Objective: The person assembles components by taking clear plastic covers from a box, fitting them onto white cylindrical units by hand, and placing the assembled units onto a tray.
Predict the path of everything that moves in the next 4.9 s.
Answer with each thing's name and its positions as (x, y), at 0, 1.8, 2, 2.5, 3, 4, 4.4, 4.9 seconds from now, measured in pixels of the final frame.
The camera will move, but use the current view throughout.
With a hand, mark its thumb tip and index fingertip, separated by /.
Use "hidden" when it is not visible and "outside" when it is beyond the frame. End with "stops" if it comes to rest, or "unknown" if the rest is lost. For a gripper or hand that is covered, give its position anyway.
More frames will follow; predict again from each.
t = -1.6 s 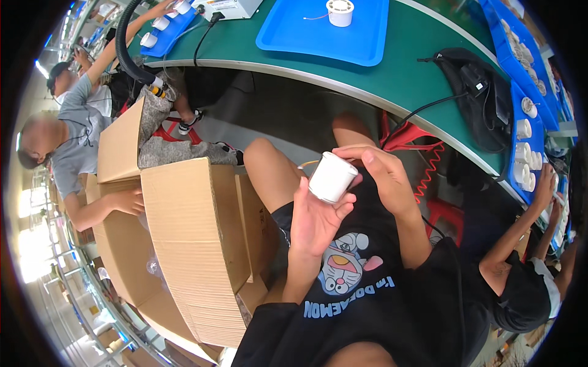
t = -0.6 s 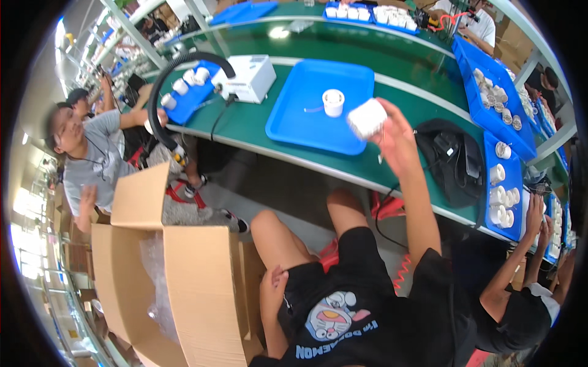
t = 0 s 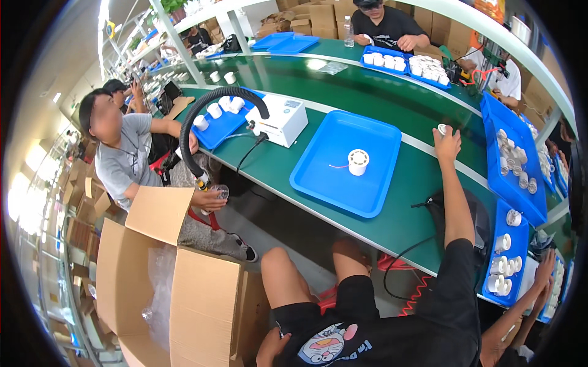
white cylindrical unit with clear cover: (444, 131) (415, 120) stops
white cylindrical unit with wire: (358, 162) (344, 262) (316, 268) (333, 285) (302, 277) (287, 284) (287, 280) (289, 279)
clear plastic cover: hidden (136, 270) (164, 283) (282, 263) (277, 280) (274, 291) (273, 287) (275, 286)
left hand: (291, 335)/(281, 333) (142, 273)/(136, 261) (173, 293)/(164, 261) (276, 257)/(282, 252) (270, 270)/(280, 272) (288, 303)/(280, 273) (286, 303)/(274, 267) (289, 302)/(275, 265)
right hand: (438, 129)/(450, 125) (350, 272)/(349, 249) (322, 282)/(320, 255) (331, 293)/(337, 271) (302, 295)/(302, 272) (296, 290)/(290, 265) (297, 287)/(289, 258) (296, 286)/(292, 257)

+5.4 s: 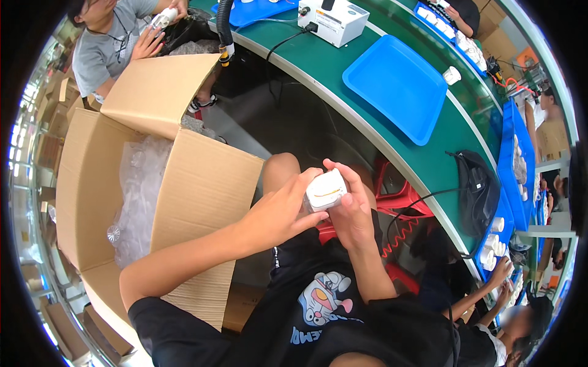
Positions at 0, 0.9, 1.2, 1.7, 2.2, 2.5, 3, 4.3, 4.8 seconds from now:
white cylindrical unit with wire: (326, 190) (312, 187) (311, 186) (302, 170) (301, 177) (286, 168) (457, 181) (389, 162) (377, 187)
clear plastic cover: (320, 196) (305, 194) (304, 191) (297, 176) (297, 182) (283, 170) (456, 181) (387, 164) (377, 189)
left hand: (325, 218)/(319, 171) (317, 211)/(308, 171) (313, 212)/(304, 170) (312, 196)/(283, 145) (303, 205)/(287, 155) (289, 196)/(274, 150) (308, 195)/(317, 159) (288, 237)/(293, 222) (285, 237)/(290, 222)
right hand: (349, 197)/(339, 164) (333, 187)/(321, 163) (318, 193)/(317, 161) (291, 200)/(311, 141) (287, 198)/(314, 149) (280, 193)/(295, 157) (444, 187)/(464, 167) (376, 186)/(410, 153) (368, 217)/(403, 166)

